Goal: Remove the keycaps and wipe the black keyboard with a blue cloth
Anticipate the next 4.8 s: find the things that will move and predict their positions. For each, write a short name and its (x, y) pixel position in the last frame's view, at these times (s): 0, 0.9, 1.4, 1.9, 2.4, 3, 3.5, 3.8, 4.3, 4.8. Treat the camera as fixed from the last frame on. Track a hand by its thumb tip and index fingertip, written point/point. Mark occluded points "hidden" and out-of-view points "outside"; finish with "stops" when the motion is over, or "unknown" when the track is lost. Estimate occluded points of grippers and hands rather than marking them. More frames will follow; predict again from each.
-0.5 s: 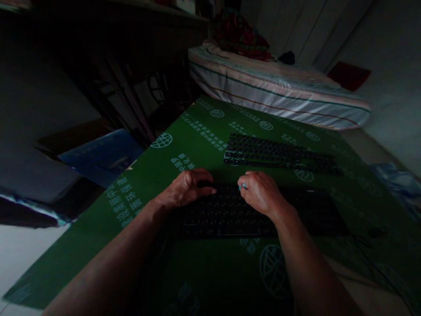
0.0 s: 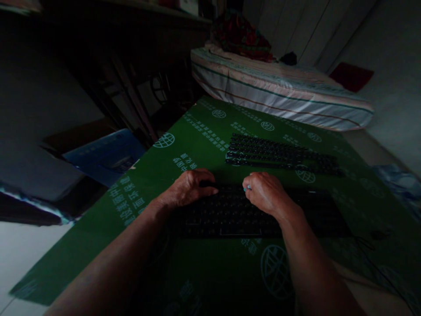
right hand: (250, 190)/(247, 196) (253, 189)/(249, 194) (251, 188)/(246, 191) (252, 189)/(248, 193) (247, 188)/(244, 192) (250, 189)/(246, 193) (249, 188)/(242, 187) (249, 188)/(244, 191) (248, 188)/(246, 196) (252, 190)/(247, 196)

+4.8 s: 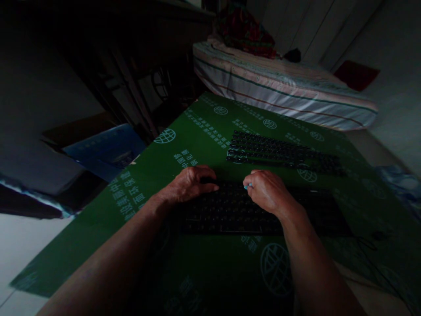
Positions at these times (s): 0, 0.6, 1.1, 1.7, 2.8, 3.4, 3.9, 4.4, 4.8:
small blue cloth: (249, 186) (254, 182) (254, 184) (252, 184) (260, 180) (254, 184) (257, 185) (260, 183) (257, 181)
right hand: (253, 188)/(248, 194) (256, 185)/(252, 190) (256, 187)/(251, 190) (254, 187)/(252, 192) (261, 181)/(255, 183) (257, 188)/(251, 191) (259, 188)/(251, 190) (260, 185)/(253, 187) (259, 184)/(253, 186)

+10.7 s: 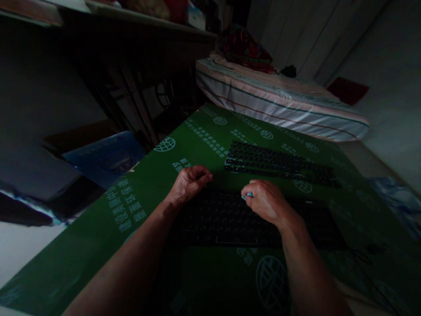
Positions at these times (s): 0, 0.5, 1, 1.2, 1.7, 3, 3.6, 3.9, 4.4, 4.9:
small blue cloth: (248, 195) (246, 194) (211, 197) (223, 194) (249, 191) (254, 196) stops
right hand: (250, 197)/(246, 203) (248, 196)/(243, 200) (219, 196)/(215, 200) (229, 195)/(224, 200) (249, 194)/(245, 195) (257, 195)/(254, 203) (257, 197)/(253, 205) (257, 197)/(253, 205) (257, 196)/(251, 203) (258, 197)/(252, 201)

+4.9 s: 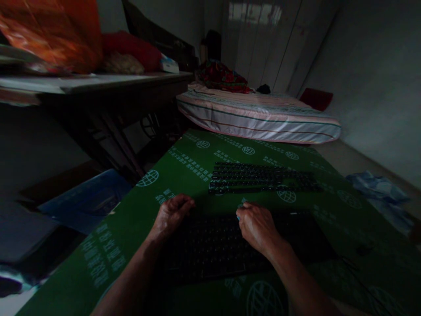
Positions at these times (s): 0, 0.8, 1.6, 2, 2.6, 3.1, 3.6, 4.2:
small blue cloth: (239, 218) (242, 213) (249, 217) (245, 218) (244, 217) (243, 217) (248, 214) (240, 220)

